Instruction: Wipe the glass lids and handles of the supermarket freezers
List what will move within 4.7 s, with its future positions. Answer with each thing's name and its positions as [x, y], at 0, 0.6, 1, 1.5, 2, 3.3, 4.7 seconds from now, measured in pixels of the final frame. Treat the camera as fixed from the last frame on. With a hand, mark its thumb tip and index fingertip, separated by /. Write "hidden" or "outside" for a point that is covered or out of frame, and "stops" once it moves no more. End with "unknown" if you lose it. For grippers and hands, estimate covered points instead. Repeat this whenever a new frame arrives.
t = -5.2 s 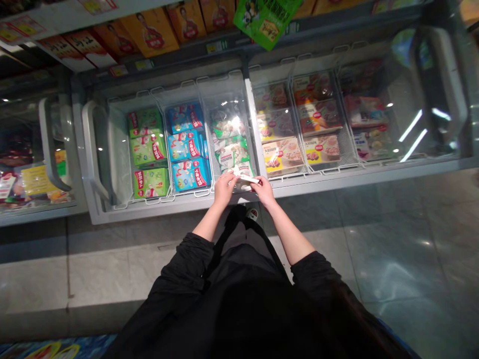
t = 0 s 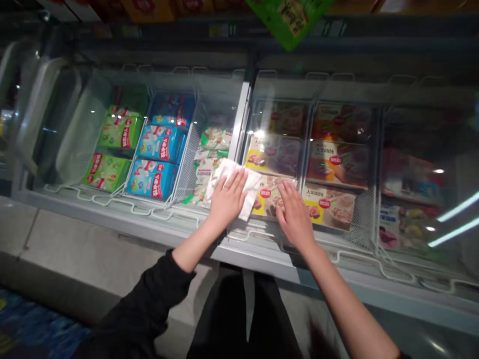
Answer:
white cleaning cloth: [234, 188] [228, 220] [286, 223] [242, 222] [327, 235] [363, 251] outside
left hand: [245, 193]/[248, 172] [238, 230]/[244, 210] [301, 249]/[312, 231] [250, 233]/[250, 211] [342, 257]/[354, 238] [369, 277]/[385, 269] outside
right hand: [280, 204]/[278, 182] [290, 225]/[295, 203] [318, 230]/[314, 207] [343, 243]/[338, 221] [395, 270]/[382, 247] outside outside

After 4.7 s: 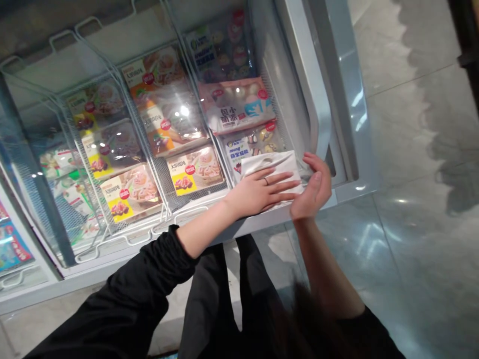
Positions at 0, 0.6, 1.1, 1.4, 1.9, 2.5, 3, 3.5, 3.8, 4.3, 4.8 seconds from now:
white cleaning cloth: [272, 177] [252, 185] [303, 168] [279, 177] [275, 181] [221, 159] [203, 150] [141, 153] [223, 71] [129, 149] [226, 22]
left hand: [280, 203]/[297, 196] [260, 210]/[279, 204] [310, 193]/[329, 190] [286, 199]/[307, 197] [282, 202]/[298, 192] [241, 173]/[254, 159] [124, 160]/[119, 141] [100, 202]/[91, 184] [55, 188]/[43, 170] [72, 188]/[61, 173] [107, 180]/[102, 167]
right hand: [321, 174]/[303, 160] [373, 173]/[366, 153] [377, 180]/[375, 157] [371, 175]/[367, 157] [354, 168]/[348, 152] [335, 166]/[324, 154] [192, 171]/[179, 143] [121, 167]/[102, 147] [200, 79]/[200, 54] [111, 164]/[87, 150] [194, 32]/[193, 2]

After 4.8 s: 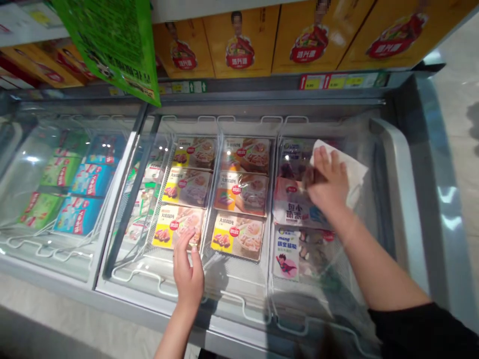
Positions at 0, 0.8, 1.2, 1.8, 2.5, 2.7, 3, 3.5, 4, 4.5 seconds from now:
white cleaning cloth: [338, 175] [228, 184] [144, 224] [143, 187] [251, 244] [220, 239] [255, 274] [320, 244] [359, 286] [259, 257]
left hand: [193, 248]/[194, 233] [97, 260]/[98, 245] [97, 234]/[93, 216] [107, 236]/[109, 220] [110, 238]/[109, 222] [133, 243]/[131, 226] [219, 262]/[230, 246] [249, 292]/[265, 279] [247, 294]/[266, 280] [230, 288]/[231, 271]
right hand: [307, 166]/[314, 148] [212, 177]/[217, 159] [127, 230]/[124, 211] [126, 185]/[131, 169] [242, 231]/[256, 213] [203, 238]/[202, 216] [233, 281]/[227, 258] [292, 236]/[299, 211] [326, 268]/[344, 247] [238, 258]/[233, 234]

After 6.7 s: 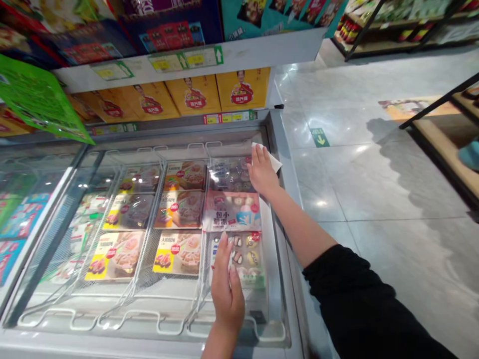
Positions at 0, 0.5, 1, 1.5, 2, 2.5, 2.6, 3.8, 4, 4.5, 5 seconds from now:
white cleaning cloth: [267, 160] [280, 253] [265, 167] [290, 289] [277, 195] [281, 232] [282, 247] [207, 335] [195, 331] [164, 316] [97, 313]
left hand: [229, 266]/[231, 243] [232, 261]/[235, 237] [239, 262]/[244, 238] [228, 282]/[238, 260] [220, 310]/[230, 284] [193, 335]/[202, 306] [187, 340]/[197, 310] [88, 322]/[93, 296] [80, 323]/[83, 296] [59, 332]/[75, 302] [16, 343]/[40, 310]
right hand: [250, 166]/[252, 148] [257, 264]/[260, 238] [263, 158]/[264, 148] [268, 292]/[280, 261] [267, 184]/[265, 177] unknown

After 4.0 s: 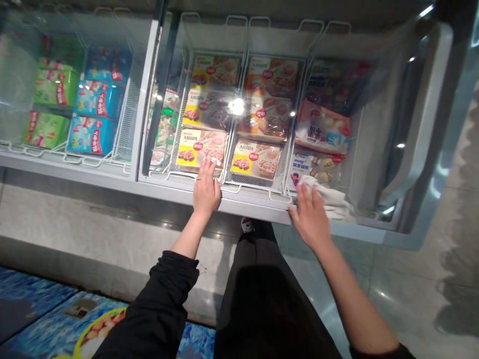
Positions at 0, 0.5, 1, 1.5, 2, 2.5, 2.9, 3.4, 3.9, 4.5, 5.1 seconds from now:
white cleaning cloth: [326, 197] [289, 187] [229, 176] [197, 165] [174, 131] [173, 126] [167, 127] [178, 66] [176, 65] [167, 52] [162, 53]
left hand: [214, 180]/[215, 161] [208, 179]/[209, 163] [185, 176]/[185, 161] [108, 178]/[113, 164] [99, 173]/[108, 160] [108, 168]/[116, 155] [113, 151]/[120, 138] [120, 148]/[126, 136] [123, 144]/[130, 132] [118, 144]/[124, 132] [113, 144]/[119, 133]
right hand: [287, 206]/[295, 186] [268, 207]/[259, 193] [214, 203]/[204, 192] [177, 181]/[170, 165] [154, 145]/[153, 129] [156, 143]/[151, 131] [150, 145]/[141, 134] [159, 81]/[153, 74] [175, 81]/[170, 67] [176, 62]/[171, 39] [166, 75]/[157, 61]

